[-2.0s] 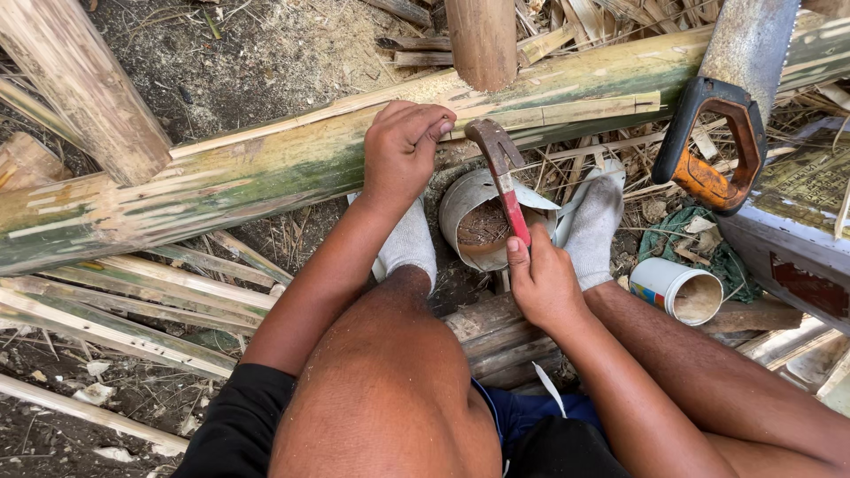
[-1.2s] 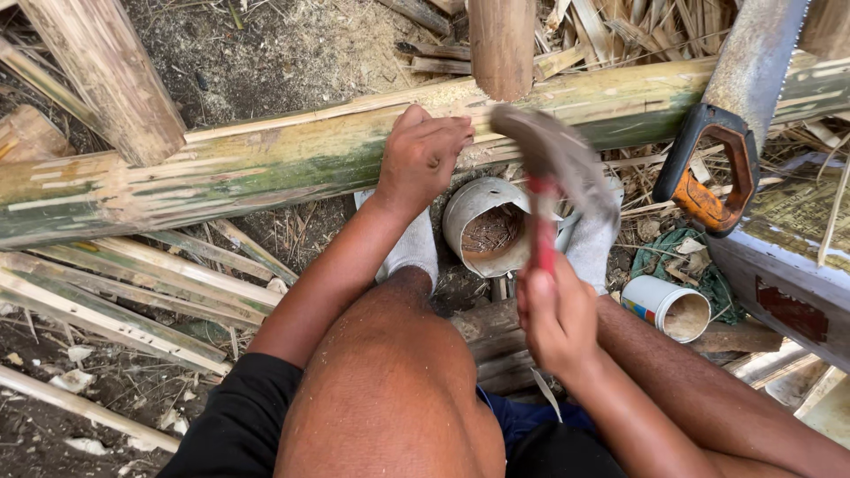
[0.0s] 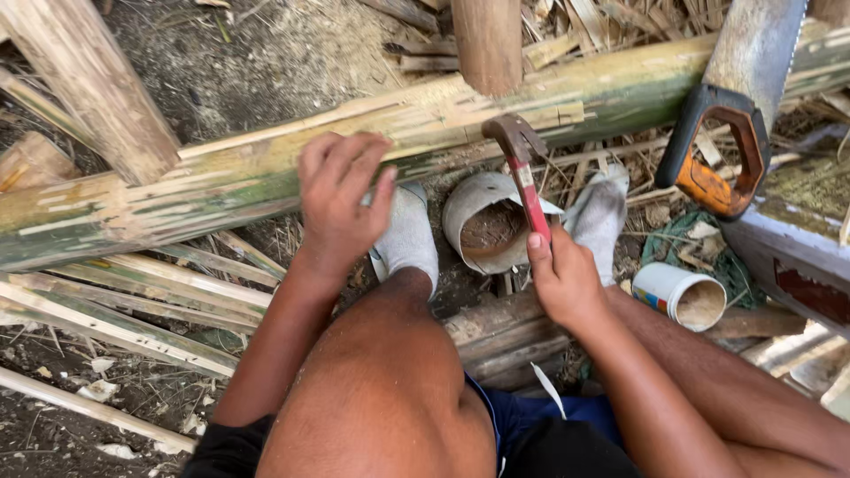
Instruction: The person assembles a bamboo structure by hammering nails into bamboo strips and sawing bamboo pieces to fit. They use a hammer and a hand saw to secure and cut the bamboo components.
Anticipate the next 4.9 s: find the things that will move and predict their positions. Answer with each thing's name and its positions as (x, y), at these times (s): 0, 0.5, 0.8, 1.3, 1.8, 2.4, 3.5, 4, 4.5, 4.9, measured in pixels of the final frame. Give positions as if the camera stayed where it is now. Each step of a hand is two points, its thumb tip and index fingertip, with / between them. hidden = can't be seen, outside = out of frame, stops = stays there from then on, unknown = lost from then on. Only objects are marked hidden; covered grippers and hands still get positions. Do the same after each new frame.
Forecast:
claw hammer with red and black handle: (533, 206) (513, 204) (518, 210) (520, 211) (523, 211) (512, 218) (529, 254) (507, 229) (542, 245) (566, 296)
short bamboo strip: (465, 130) (465, 130) (465, 130) (465, 130) (459, 138) (436, 146) (428, 153) (424, 157) (441, 150) (444, 151)
left hand: (387, 168)/(387, 150) (509, 242)/(511, 237) (510, 238)/(514, 232) (489, 223)/(500, 224) (442, 126)/(445, 106) (427, 139)/(449, 117) (447, 153)/(445, 108) (445, 161)/(445, 106) (460, 141)/(454, 92) (456, 142)/(450, 89)
right hand: (532, 234)/(540, 244) (517, 232)/(527, 239) (522, 234)/(529, 239) (521, 234)/(530, 240) (523, 234)/(527, 240) (514, 239)/(526, 248) (528, 284)/(517, 286) (505, 253)/(513, 258) (533, 281)/(520, 284) (550, 332)/(524, 320)

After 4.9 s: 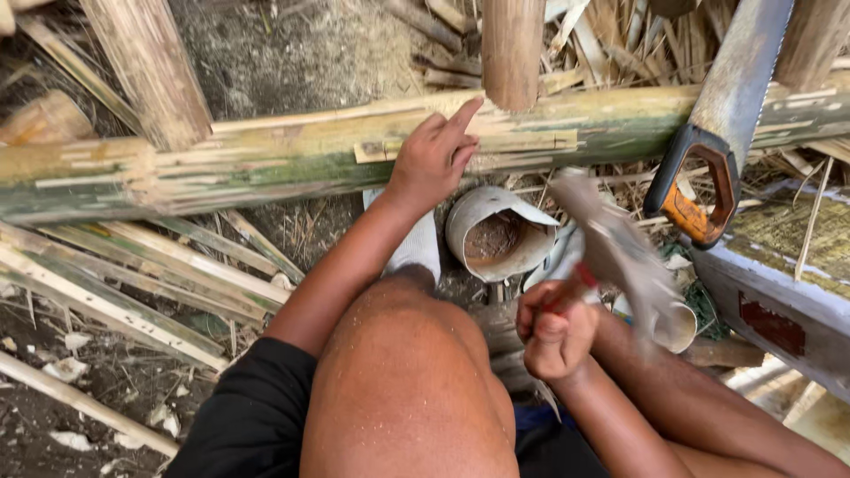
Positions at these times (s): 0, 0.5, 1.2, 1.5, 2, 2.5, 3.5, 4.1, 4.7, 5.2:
claw hammer with red and black handle: (568, 292) (515, 213) (598, 79) (560, 60) (587, 23) outside outside outside outside outside
short bamboo strip: (474, 145) (466, 137) (472, 16) outside outside outside outside outside outside outside
left hand: (475, 144)/(478, 92) (469, 147)/(478, 95) (512, 49)/outside (507, 11)/(461, 6) outside outside outside outside outside outside
right hand: (553, 323)/(525, 313) (514, 235)/(521, 249) (542, 134)/(568, 127) (492, 95)/(529, 82) (538, 56)/(554, 42) outside outside outside outside outside

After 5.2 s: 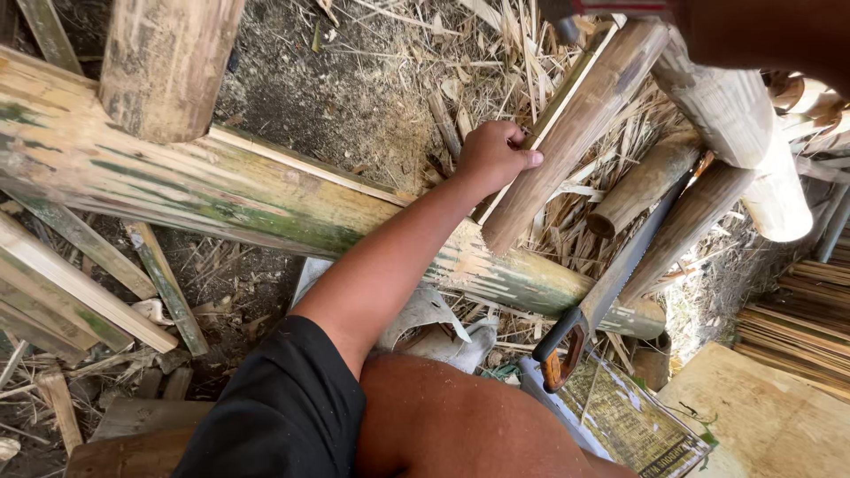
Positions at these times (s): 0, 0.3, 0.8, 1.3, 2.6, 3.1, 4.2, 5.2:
claw hammer with red and black handle: (651, 7) (642, 9) (628, 14) hidden (576, 37) (541, 46) (652, 60) (568, 99)
short bamboo strip: (555, 113) (549, 121) (549, 112) (552, 112) (548, 122) (545, 126) (556, 127) (547, 131)
left hand: (540, 160)/(524, 156) (539, 163)/(524, 160) (538, 159)/(524, 157) (532, 172)/(518, 164) (484, 223)/(479, 206) (486, 226)/(482, 208) (488, 222)/(487, 207) (487, 224)/(480, 196)
right hand: (673, 42)/(691, 33) (658, 29)/(675, 22) (656, 23)/(670, 20) (666, 6)/(679, 5) (606, 77)/(636, 68) (568, 83)/(600, 78) (617, 88)/(616, 76) (595, 123)/(634, 123)

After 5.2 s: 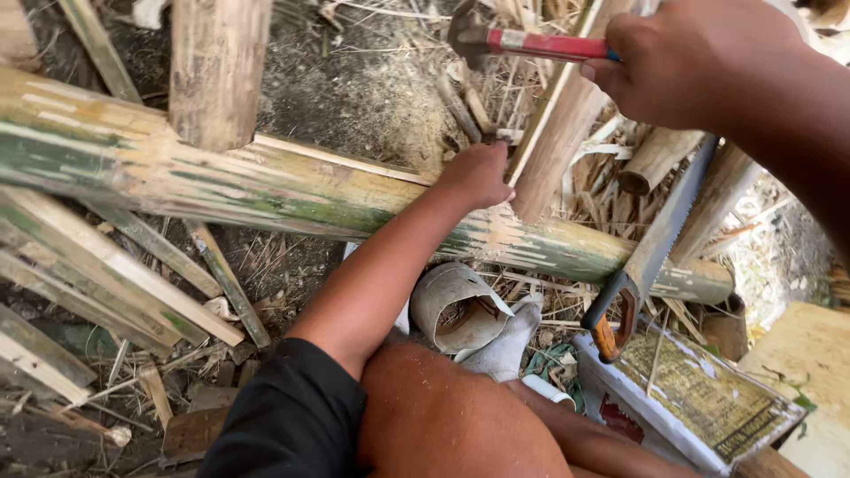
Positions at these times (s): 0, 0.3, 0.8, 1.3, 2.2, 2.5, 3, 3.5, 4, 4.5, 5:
claw hammer with red and black handle: (571, 48) (531, 115) (521, 136) (533, 141) (530, 120) (551, 143) (513, 122) (637, 213) (579, 222) (575, 234) (575, 234)
left hand: (506, 193)/(496, 166) (446, 177)/(417, 151) (404, 184)/(370, 145) (394, 187)/(366, 153) (387, 190)/(369, 165) (386, 190)/(369, 166) (383, 186)/(365, 163) (374, 178)/(361, 155) (369, 176)/(359, 153) (375, 183)/(369, 152) (369, 189)/(360, 161)
right hand: (600, 67)/(641, 61) (565, 138)/(591, 131) (545, 158)/(574, 144) (549, 136)/(582, 132) (564, 137)/(595, 124) (579, 158)/(604, 135) (543, 145)/(577, 139) (632, 249)/(651, 233) (576, 261)/(600, 242) (704, 430)/(692, 409) outside

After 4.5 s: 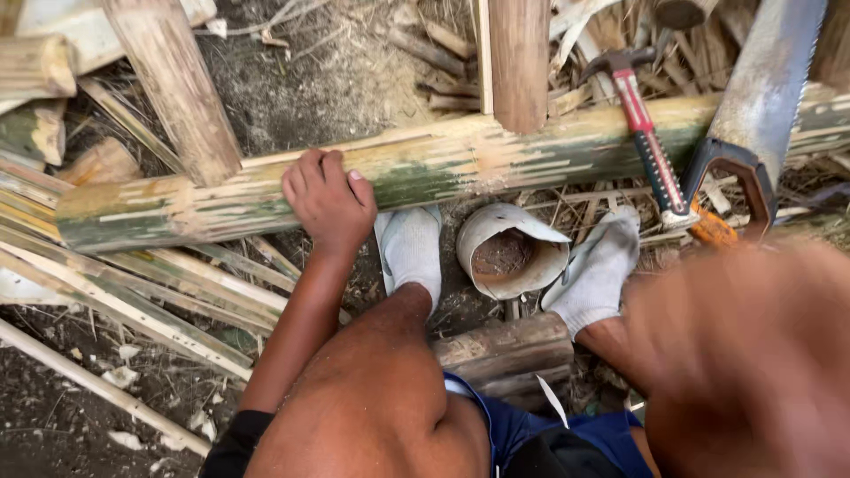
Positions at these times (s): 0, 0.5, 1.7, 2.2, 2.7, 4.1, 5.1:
long bamboo strip: hidden hidden (94, 289) (78, 302) (120, 282) (98, 280) (117, 193)
left hand: (351, 175)/(335, 155) (352, 182)/(338, 164) (207, 318)/(178, 331) (162, 328)/(152, 329) (178, 351)/(167, 352) (200, 318)/(193, 316) (172, 256)/(181, 242)
right hand: (646, 291)/(630, 268) (542, 388)/(530, 370) (341, 296)/(337, 291) (294, 286)/(295, 281) (281, 290)/(281, 288) (319, 278)/(318, 275) (285, 228)/(309, 217)

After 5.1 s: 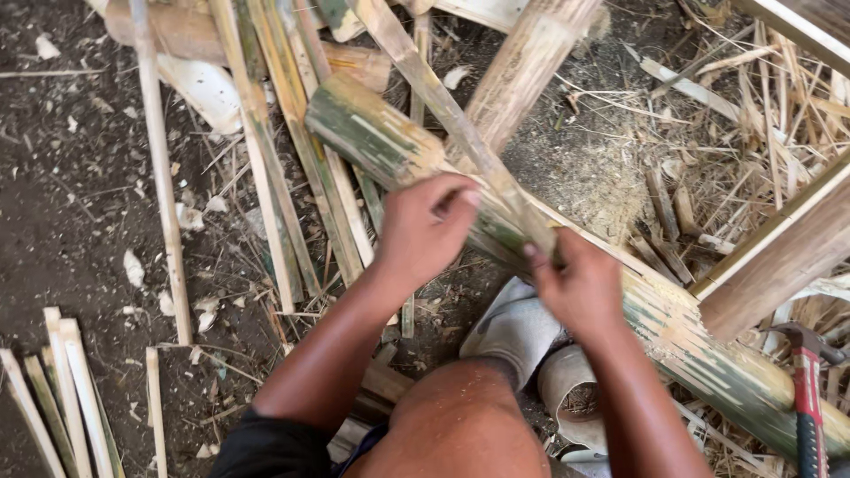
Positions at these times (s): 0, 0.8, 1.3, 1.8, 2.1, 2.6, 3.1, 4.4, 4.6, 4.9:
claw hammer with red and black handle: (807, 405) (807, 405) (807, 405) (807, 405) (807, 405) (807, 405) (807, 405) (807, 405) outside outside
long bamboo strip: (432, 90) (432, 178) (470, 171) (466, 166) (458, 147) (452, 176) (452, 176) (549, 160) (642, 261) (678, 286)
left hand: (469, 200)/(470, 189) (429, 207)/(403, 204) (467, 198)/(454, 182) (467, 190)/(462, 170) (452, 178)/(443, 157) (440, 209)/(436, 193) (461, 198)/(440, 176) (596, 184)/(592, 172) (663, 292)/(663, 278) (701, 314)/(700, 297)
right hand: (529, 247)/(546, 253) (650, 22)/outside (594, 29)/(581, 34) (581, 31)/(570, 43) (592, 4)/(578, 19) (544, 75)/(538, 90) (542, 78)/(534, 88) (835, 412)/(831, 398) outside outside

